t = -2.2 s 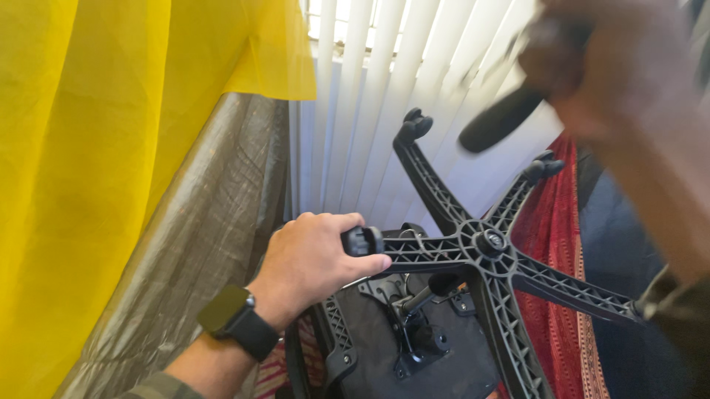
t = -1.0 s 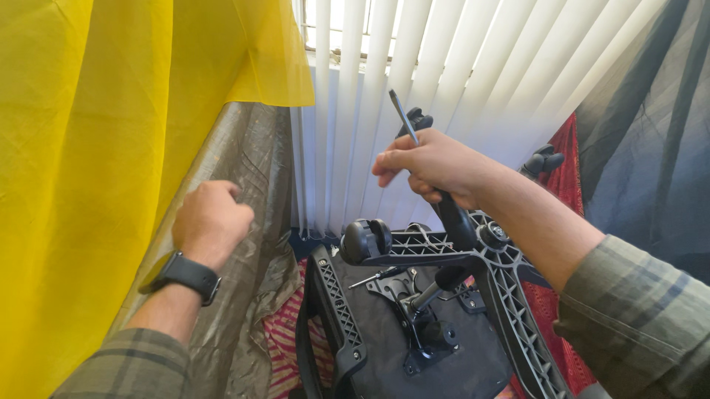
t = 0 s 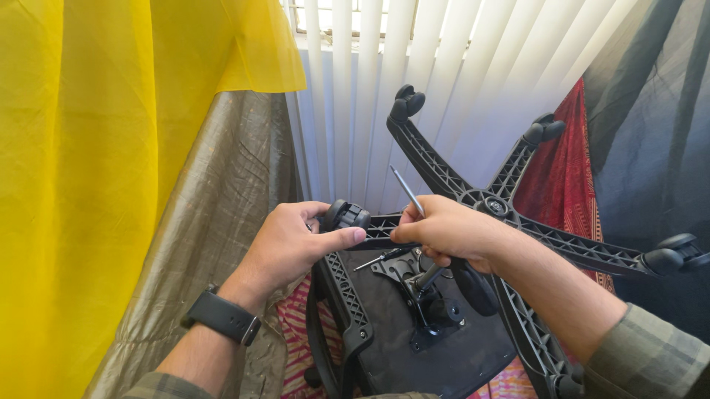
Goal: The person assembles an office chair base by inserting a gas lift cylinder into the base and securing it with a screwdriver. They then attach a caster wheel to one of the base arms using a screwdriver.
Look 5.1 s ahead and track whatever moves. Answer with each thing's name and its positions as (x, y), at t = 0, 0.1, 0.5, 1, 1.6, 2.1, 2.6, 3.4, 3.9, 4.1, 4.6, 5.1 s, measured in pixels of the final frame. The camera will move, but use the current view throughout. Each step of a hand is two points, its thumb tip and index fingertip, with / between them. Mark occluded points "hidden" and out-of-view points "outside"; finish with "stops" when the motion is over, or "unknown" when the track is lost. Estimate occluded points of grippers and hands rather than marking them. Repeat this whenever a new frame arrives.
black-handled flathead screwdriver: (444, 246) (440, 253) (427, 299) (423, 295) (424, 304) (423, 299) (395, 303) (403, 304) (407, 302) (408, 296) (393, 288) (390, 282)
left hand: (353, 238)/(342, 224) (350, 228)/(340, 216) (349, 246)/(340, 209) (355, 235)/(350, 211) stops
right hand: (391, 234)/(402, 233) (401, 245)/(405, 236) (398, 280)/(393, 287) (387, 257)/(388, 274) (395, 266)/(389, 281) (396, 267)/(385, 282) (379, 266)/(373, 285) (388, 287)/(390, 297) (392, 294)/(379, 282) (392, 287)/(381, 290) (366, 293)/(379, 286) (371, 285)/(379, 283)

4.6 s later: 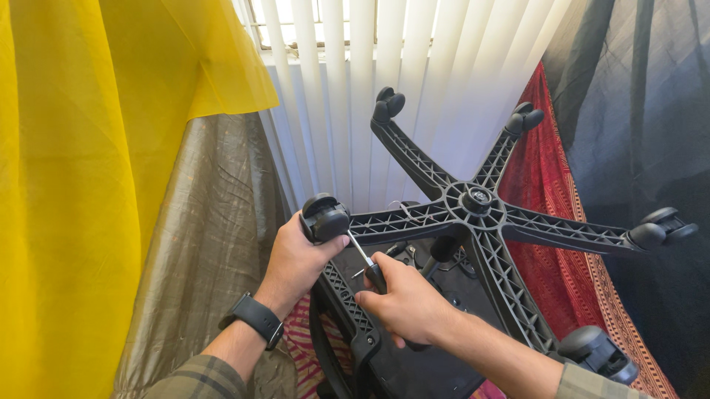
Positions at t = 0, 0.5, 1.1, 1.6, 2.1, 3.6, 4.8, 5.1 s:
black-handled flathead screwdriver: (383, 288) (379, 283) (377, 279) (375, 279) (375, 280) (364, 278) (399, 287) (403, 323)
black caster wheel: (325, 218) (320, 217) (320, 216) (320, 215) (321, 214) (319, 214) (293, 224) (364, 284)
left hand: (346, 239)/(336, 216) (342, 238)/(334, 215) (343, 233)/(335, 216) (343, 234)/(335, 216) (343, 232)/(334, 216) (341, 235)/(334, 209) (313, 236)/(300, 252) (363, 303)/(358, 313)
right hand: (357, 298)/(369, 289) (360, 289)/(368, 285) (359, 280)/(365, 281) (358, 280)/(362, 278) (360, 282)/(366, 278) (356, 280)/(364, 265) (381, 291)/(388, 292) (395, 333)/(397, 330)

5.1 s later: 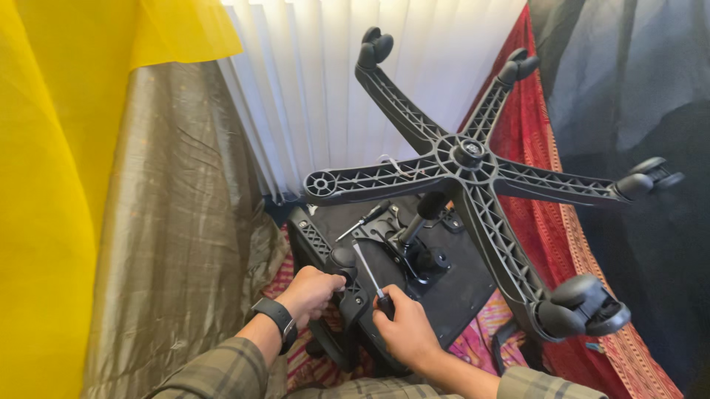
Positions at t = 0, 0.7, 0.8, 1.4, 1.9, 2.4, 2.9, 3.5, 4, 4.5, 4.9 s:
black-handled flathead screwdriver: (384, 300) (396, 299) (396, 297) (411, 283) (414, 173) (400, 140) (352, 143) (394, 189) (450, 218) (474, 238) (394, 241)
black five-arm chair base: (466, 157) (466, 157) (466, 157) (466, 157) (466, 157) (466, 157) (466, 157) (466, 181) (480, 178) (486, 197) (489, 198)
black caster wheel: (342, 260) (346, 261) (345, 268) (360, 270) (350, 295) stops
thin white plastic strip: (392, 164) (392, 164) (392, 164) (392, 164) (392, 164) (370, 165) (238, 183) hidden hidden hidden hidden
left hand: (341, 280)/(336, 291) (339, 265)/(335, 264) (334, 275)/(330, 271) (353, 267)/(351, 280) (354, 146)/(357, 159) (347, 174)/(350, 177) (252, 158)/(245, 159) (336, 213)/(327, 223) (374, 219)/(352, 234) (312, 180)/(312, 164) (311, 206)/(308, 170)
right hand: (376, 311)/(378, 307) (385, 309)/(387, 308) (384, 307)/(386, 305) (391, 281)/(397, 292) (390, 179)/(391, 182) (373, 154)/(382, 157) (330, 156)/(333, 161) (354, 198)/(418, 181) (424, 242)/(462, 236) (459, 257)/(485, 260) (389, 254)/(395, 255)

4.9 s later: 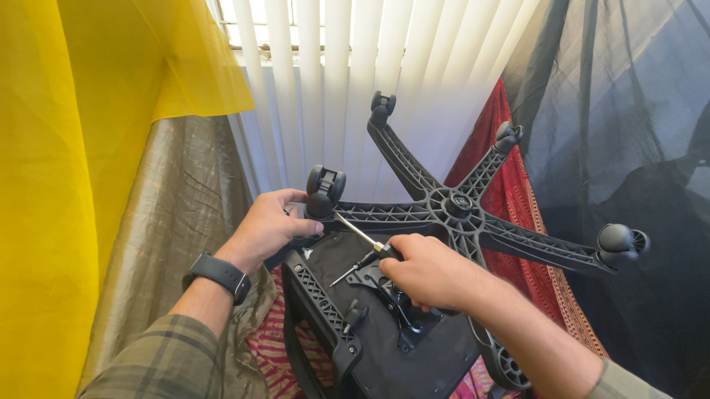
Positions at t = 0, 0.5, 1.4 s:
black-handled flathead screwdriver: (388, 254) (381, 266) (352, 276)
black five-arm chair base: (456, 208) (440, 207) (435, 203)
right hand: (385, 263)/(390, 267) (366, 258)/(370, 280) (330, 277)/(351, 291)

